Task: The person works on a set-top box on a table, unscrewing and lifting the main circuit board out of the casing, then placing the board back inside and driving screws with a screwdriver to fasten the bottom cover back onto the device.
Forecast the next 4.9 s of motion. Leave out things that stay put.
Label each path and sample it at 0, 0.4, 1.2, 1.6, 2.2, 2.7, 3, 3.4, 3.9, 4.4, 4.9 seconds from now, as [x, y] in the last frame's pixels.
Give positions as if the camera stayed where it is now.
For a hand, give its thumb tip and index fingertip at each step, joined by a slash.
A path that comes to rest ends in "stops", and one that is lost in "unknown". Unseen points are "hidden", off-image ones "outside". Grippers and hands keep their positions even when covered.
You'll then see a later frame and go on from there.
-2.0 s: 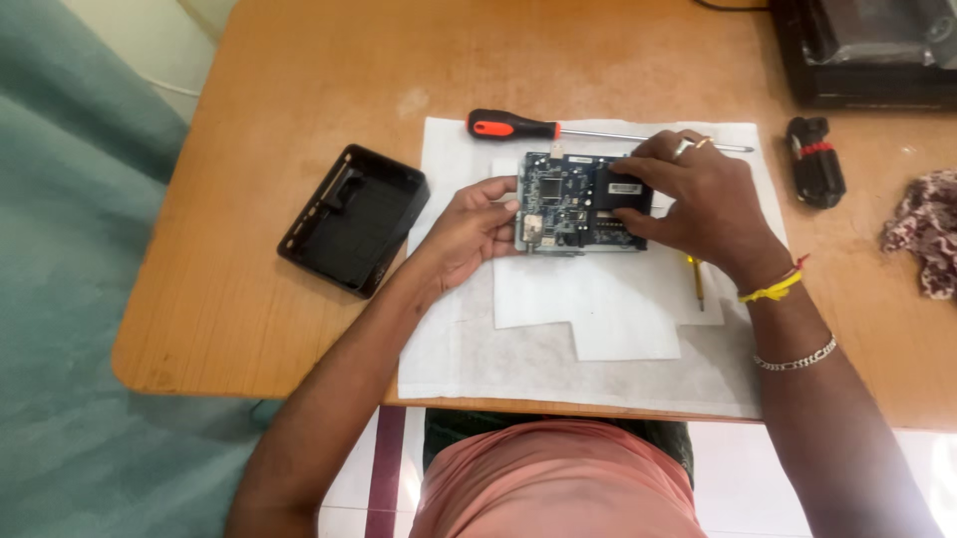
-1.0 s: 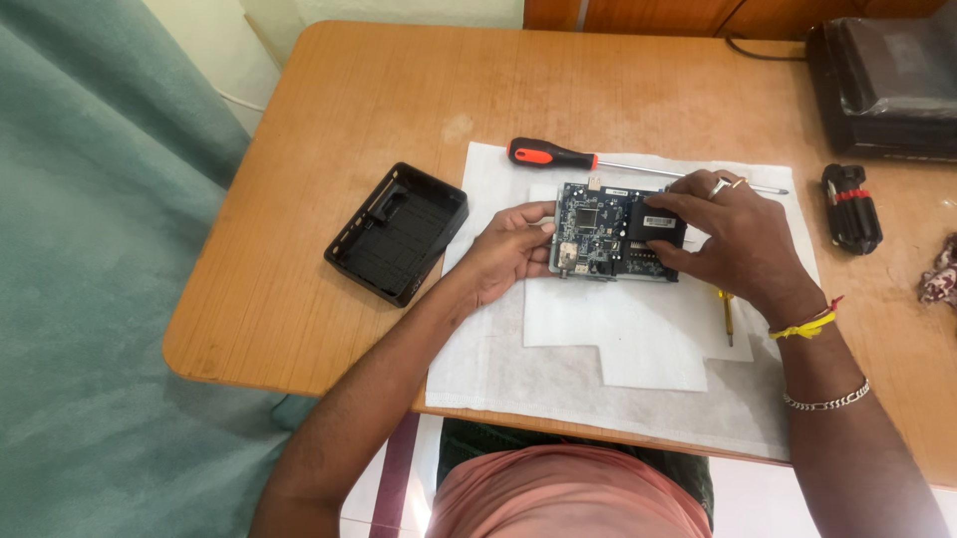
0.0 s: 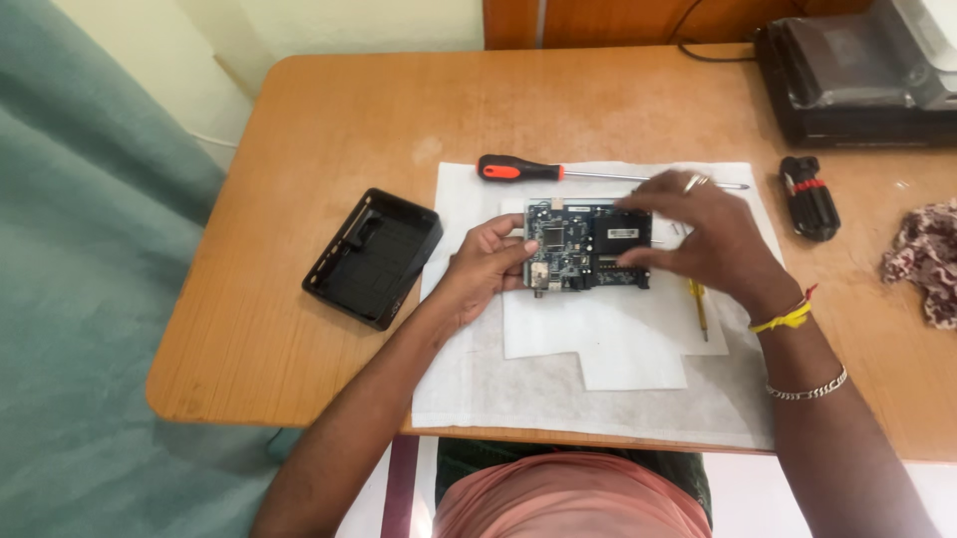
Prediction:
set-top box circuit board on its base: [588, 245] [587, 247] [588, 291] stops
yellow tester screwdriver: [698, 300] [698, 300] [698, 300] [698, 300] [698, 300] [698, 300] [698, 300] [698, 300] [701, 281] [690, 203] [716, 185]
small silver screw: hidden hidden [611, 209] [611, 209] [611, 209] [611, 209] [611, 209] [617, 219] [625, 232] [634, 246] [631, 235]
left hand: [537, 244]/[546, 229] [539, 244]/[547, 233] [538, 278]/[532, 282] [531, 265]/[516, 253] [530, 271]/[532, 252] [536, 278]/[532, 257] [559, 233]/[559, 229] [605, 208]/[603, 211] [603, 206]/[601, 208] [628, 241]/[631, 242] [618, 239]/[626, 239]
right hand: [624, 262]/[623, 205] [648, 228]/[641, 202] [641, 267]/[634, 249] [646, 262]/[644, 243] [633, 295]/[621, 243] [667, 218]/[661, 196] [668, 220]/[664, 214] [668, 224]/[687, 223] [678, 258]/[686, 231] [715, 171]/[698, 169] [749, 176]/[733, 168]

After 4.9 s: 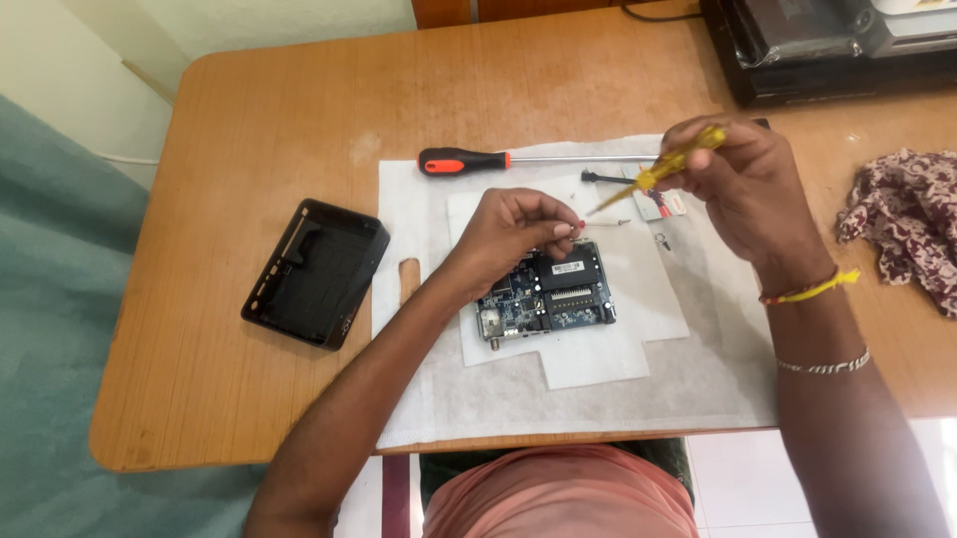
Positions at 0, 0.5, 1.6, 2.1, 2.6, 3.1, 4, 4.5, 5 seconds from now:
yellow tester screwdriver: [659, 170] [663, 132] [653, 146] [649, 168] [652, 166] [622, 212] [630, 211] [671, 212] [703, 205]
small silver screw: [579, 226] [578, 224] [585, 230] [591, 238] hidden hidden hidden [619, 247] [630, 239]
left hand: [568, 226]/[577, 224] [566, 237]/[571, 228] [572, 248]/[579, 238] [583, 263]/[588, 242] [576, 265]/[584, 252] [574, 259]/[584, 251] [574, 261]/[584, 251] [598, 280]/[605, 266] [620, 280]/[633, 252]
right hand: [697, 151]/[681, 142] [655, 175]/[684, 127] [641, 205]/[661, 148] [625, 227]/[657, 181] [632, 219]/[649, 177] [605, 266]/[617, 222] [615, 260]/[627, 217] [654, 246]/[675, 208] [689, 220]/[726, 204]

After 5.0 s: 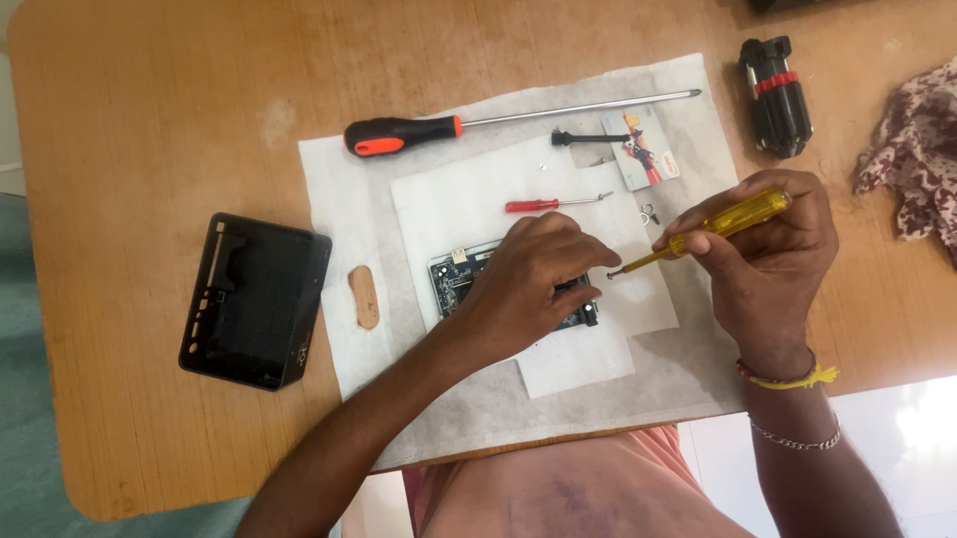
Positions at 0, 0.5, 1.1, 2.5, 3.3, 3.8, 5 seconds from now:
long screwdriver with black and orange handle: [502, 120] [502, 120] [502, 120] [476, 52] [857, 46] [857, 48] [872, 61]
yellow tester screwdriver: [706, 233] [716, 232] [631, 253] [612, 271] stops
small silver screw: [610, 275] [616, 276] hidden hidden [547, 225] stops
left hand: [602, 302]/[617, 269] [617, 295]/[618, 277] [584, 273]/[605, 253] [546, 249]/[551, 226] [534, 230]/[542, 219] stops
right hand: [688, 225]/[736, 203] [692, 228]/[743, 207] [613, 261]/[616, 191] [554, 73]/[557, 67] [740, 106]/[700, 127] [730, 115]/[693, 130] [681, 135]/[684, 146]

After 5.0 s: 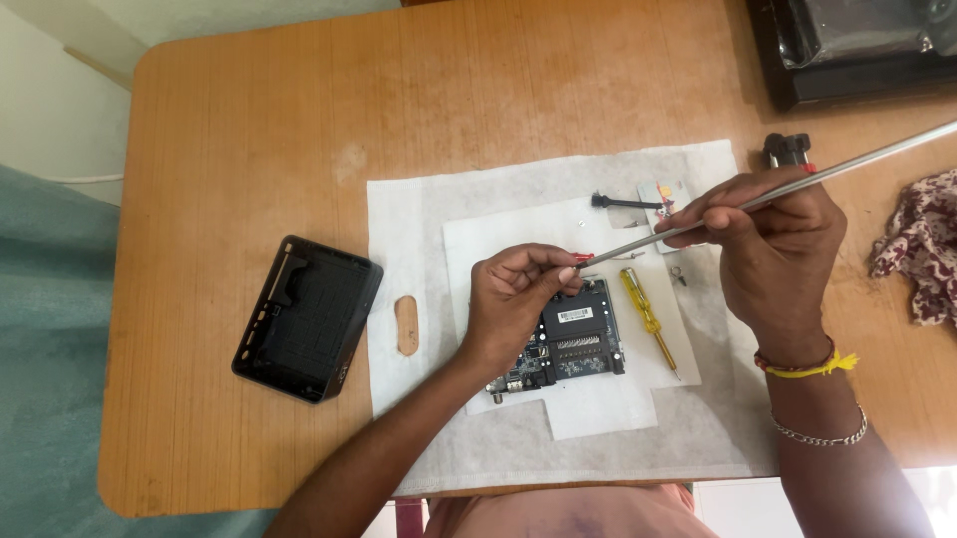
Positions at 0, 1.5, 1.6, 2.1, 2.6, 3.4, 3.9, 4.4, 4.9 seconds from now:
long screwdriver with black and orange handle: [875, 155] [824, 188] [811, 193] [792, 212] [762, 237] [766, 259] [812, 274] [847, 247] [838, 254]
small silver screw: [577, 267] hidden hidden hidden hidden hidden [619, 343] stops
left hand: [569, 270]/[574, 260] [622, 350]/[630, 334] [622, 351]/[628, 335] [623, 347]/[627, 334] [641, 349]/[631, 331] [643, 344]/[642, 332] [613, 357]/[615, 285] [592, 365]/[597, 266] [594, 344]/[595, 260]
right hand: [714, 200]/[715, 210] [665, 301]/[679, 293] [661, 303]/[675, 298] [654, 311]/[664, 308] [642, 326]/[658, 310] [658, 327]/[666, 316] [670, 331]/[678, 315] [700, 315]/[695, 318] [697, 319]/[701, 327]

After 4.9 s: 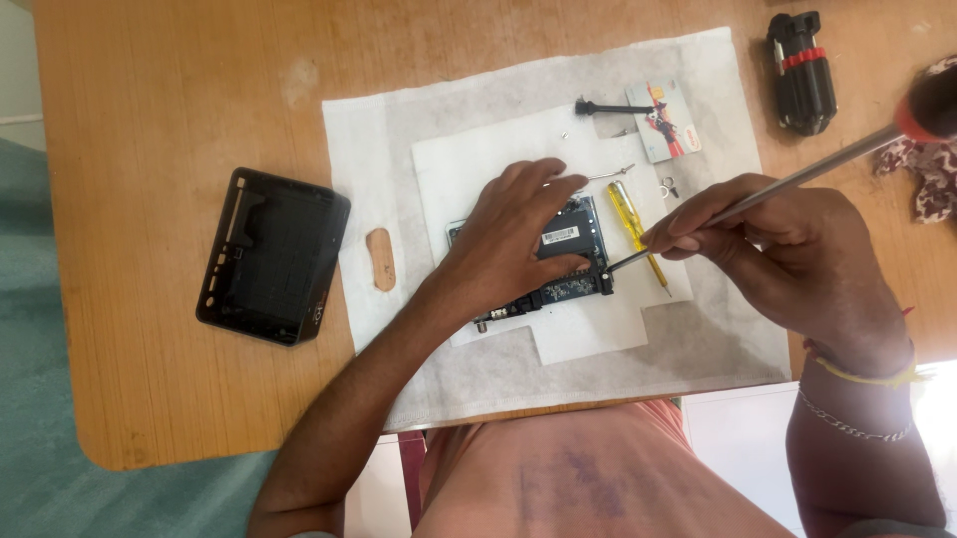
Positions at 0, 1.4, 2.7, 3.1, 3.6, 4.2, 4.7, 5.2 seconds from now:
long screwdriver with black and orange handle: [867, 143] [855, 147] [848, 158] [849, 186] [809, 182] [813, 184] [834, 165] [788, 164]
left hand: [583, 272]/[581, 179] [577, 265]/[572, 190] [576, 264]/[567, 197] stops
right hand: [695, 236]/[700, 244] [686, 239]/[692, 236] [697, 232]/[700, 247] [677, 249]/[677, 237] [683, 236]/[674, 214] [682, 246]/[683, 239] [683, 250]/[679, 235] [681, 243]/[686, 242]

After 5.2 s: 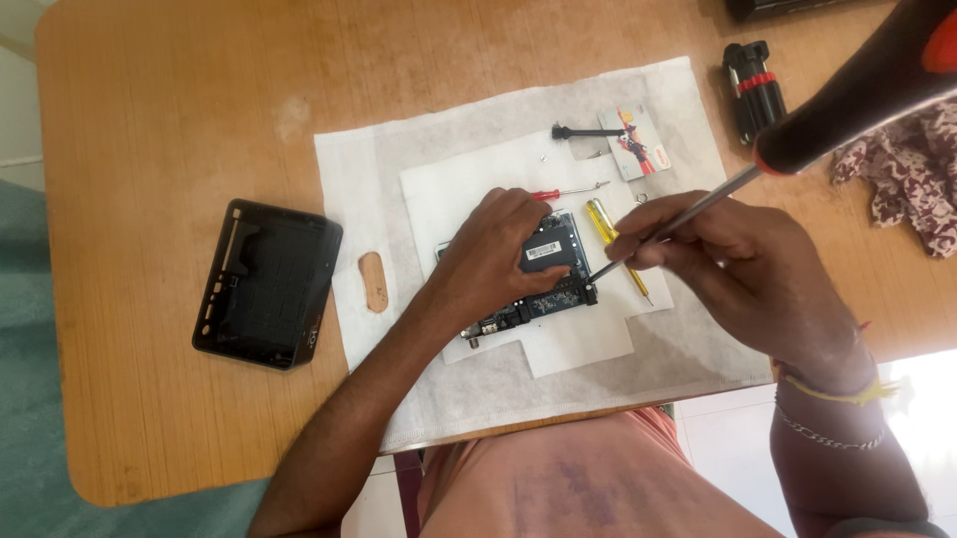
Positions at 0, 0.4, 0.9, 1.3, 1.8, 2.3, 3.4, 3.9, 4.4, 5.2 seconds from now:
long screwdriver with black and orange handle: [739, 182] [731, 207] [702, 211] [725, 230] [694, 236] [711, 164] [769, 35] [728, 88] [714, 98] [712, 100]
small silver screw: [543, 158] [543, 158] [543, 158] [543, 158] [543, 158] [543, 158] [470, 205] [476, 200] stops
left hand: [557, 278]/[546, 220] [559, 277]/[546, 218] [558, 277]/[545, 218] [558, 277]/[545, 220] [557, 275]/[547, 217] [564, 268]/[544, 200] [462, 201]/[464, 196] [462, 202]/[467, 195] [464, 203]/[469, 194] [468, 207]/[475, 195]
right hand: [651, 256]/[655, 255] [638, 273]/[628, 244] [643, 269]/[635, 248] [640, 268]/[640, 265] [631, 262]/[629, 259] [617, 258]/[611, 252] [585, 132]/[586, 134] [588, 140]/[591, 141] [579, 144]/[580, 144] [571, 146]/[579, 147]

